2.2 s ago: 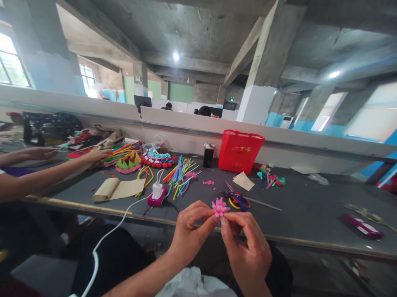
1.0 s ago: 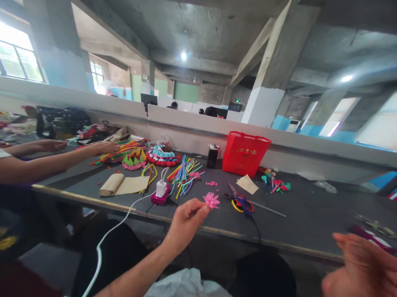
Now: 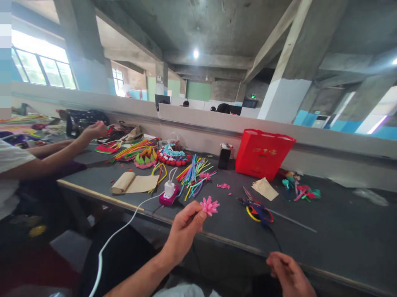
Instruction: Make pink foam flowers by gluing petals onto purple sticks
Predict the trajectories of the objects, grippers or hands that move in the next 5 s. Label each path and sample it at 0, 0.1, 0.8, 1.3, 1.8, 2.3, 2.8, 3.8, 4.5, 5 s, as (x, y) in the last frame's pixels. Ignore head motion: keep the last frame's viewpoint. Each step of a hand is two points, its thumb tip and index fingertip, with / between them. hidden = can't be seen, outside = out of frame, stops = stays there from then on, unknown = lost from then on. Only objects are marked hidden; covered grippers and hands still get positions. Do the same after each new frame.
pink foam flower on purple stick: (208, 208) (208, 208) (216, 217) (222, 179) (224, 162) (219, 168) (221, 170) stops
left hand: (206, 212)/(206, 222) (205, 212)/(205, 221) (212, 222)/(213, 228) (222, 180)/(221, 185) (226, 164)/(224, 168) (220, 169)/(218, 173) (221, 172)/(220, 176) stops
right hand: (268, 256)/(266, 255) (263, 256)/(262, 252) (240, 271)/(237, 273) unknown

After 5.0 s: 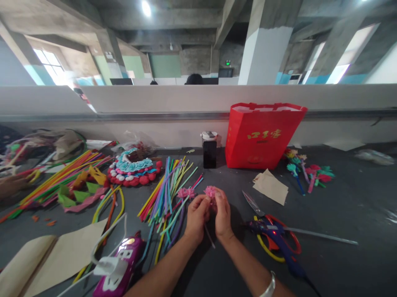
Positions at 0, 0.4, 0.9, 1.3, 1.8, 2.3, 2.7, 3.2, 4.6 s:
pink foam flower on purple stick: (210, 193) (216, 197) (233, 215) (232, 217) (230, 215) (218, 202) (205, 194) (185, 254) (186, 254)
left hand: (210, 198)/(209, 201) (216, 201)/(214, 205) (230, 217)/(230, 221) (229, 218)/(229, 222) (228, 218)/(228, 222) (217, 206)/(218, 211) (209, 198)/(210, 199) (190, 269)/(190, 260) (189, 271)/(190, 273)
right hand: (217, 193)/(211, 190) (238, 197)/(236, 187) (250, 214)/(240, 206) (239, 212)/(236, 211) (238, 210)/(240, 214) (259, 234)/(254, 228) (233, 279)/(228, 282) (236, 284)/(231, 286) (247, 289)/(239, 289)

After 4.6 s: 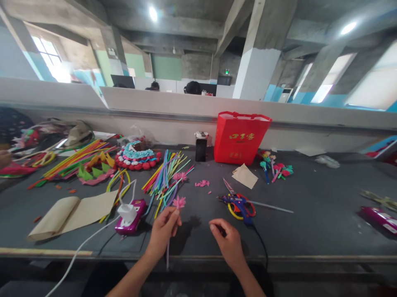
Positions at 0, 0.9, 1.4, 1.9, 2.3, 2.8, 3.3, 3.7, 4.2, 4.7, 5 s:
pink foam flower on purple stick: (178, 205) (178, 203) (180, 204) (175, 206) (172, 207) (186, 218) (186, 225) (191, 229) (192, 232) stops
blue hot glue gun: (239, 204) (239, 204) (239, 204) (239, 204) (241, 207) (241, 204) (252, 221) (273, 236) (259, 267) (242, 263) (238, 260)
left hand: (179, 212)/(180, 216) (179, 209)/(179, 212) (181, 210)/(180, 215) (174, 211)/(177, 214) (172, 216)/(175, 214) (182, 225)/(185, 232) (184, 237)/(187, 240) (188, 244)/(192, 247) (190, 246)/(193, 252) (189, 249)/(191, 259) (189, 248)/(189, 259)
right hand: (213, 225)/(210, 228) (218, 226)/(214, 228) (219, 225)/(216, 227) (211, 223)/(211, 224) (241, 214)/(249, 207) (241, 214)/(244, 212) (248, 238)/(245, 233) (280, 248)/(260, 238) (239, 276)/(245, 262) (225, 274)/(231, 269) (222, 270)/(229, 267)

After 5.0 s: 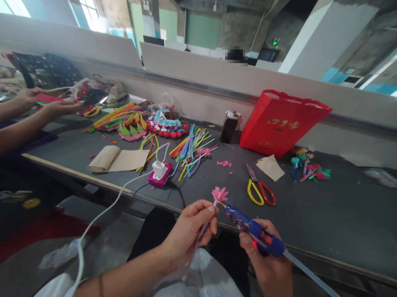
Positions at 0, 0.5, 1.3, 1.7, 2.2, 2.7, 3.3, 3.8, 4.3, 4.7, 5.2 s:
pink foam flower on purple stick: (218, 197) (217, 196) (216, 196) (216, 196) (211, 189) (202, 169) (202, 172) stops
blue hot glue gun: (254, 230) (252, 229) (252, 229) (250, 229) (254, 218) (269, 189) (264, 184) (259, 185) (264, 190) stops
small pink foam petal: hidden hidden hidden hidden hidden hidden hidden hidden (230, 162) (229, 161) (231, 172)
left hand: (216, 207)/(214, 215) (213, 204)/(215, 212) (212, 205)/(216, 213) (212, 207)/(214, 213) (207, 197)/(209, 203) (203, 177)/(201, 180) (201, 179)/(201, 182) stops
right hand: (245, 232)/(250, 232) (243, 229)/(247, 231) (243, 232)/(247, 232) (240, 231)/(244, 232) (254, 219)/(246, 220) (268, 188)/(267, 188) (262, 179)/(259, 181) (260, 180)/(262, 180) (230, 161)/(232, 160) (229, 160)/(231, 159) (232, 170)/(231, 170)

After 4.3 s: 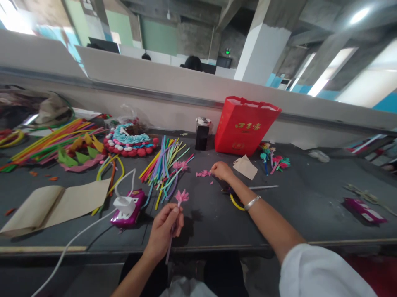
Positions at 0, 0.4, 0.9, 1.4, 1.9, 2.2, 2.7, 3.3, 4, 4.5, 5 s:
pink foam flower on purple stick: (181, 199) (181, 199) (182, 200) (185, 203) (193, 204) (206, 204) (205, 201) (203, 178) (206, 174) stops
small pink foam petal: (210, 172) (209, 172) (213, 186) (208, 212) (206, 214) (207, 211) (213, 210) (212, 182) (211, 177) stops
left hand: (179, 209)/(181, 211) (180, 208)/(181, 211) (182, 210)/(182, 213) (185, 213)/(184, 216) (194, 214)/(193, 216) (208, 214)/(206, 214) (206, 210)/(205, 212) (201, 184)/(200, 187) (204, 178)/(203, 183) stops
right hand: (210, 172)/(212, 169) (209, 170)/(211, 169) (214, 185)/(213, 184) (211, 211)/(208, 207) (211, 215)/(207, 212) (214, 213)/(210, 210) (218, 211)/(213, 205) (216, 185)/(214, 183) (215, 178)/(214, 177) stops

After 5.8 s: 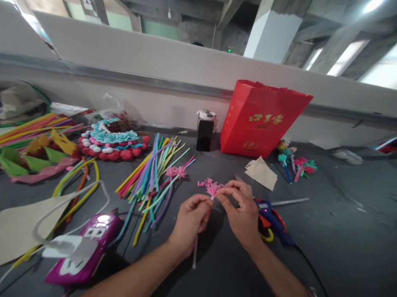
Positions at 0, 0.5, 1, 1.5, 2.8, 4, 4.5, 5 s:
right hand: (220, 194)/(219, 195) (225, 192)/(223, 184) (220, 195)/(216, 187) (220, 196)/(217, 196) (224, 193)/(222, 188) (223, 196)/(222, 196) (223, 196)/(221, 195) (225, 194)/(224, 188)

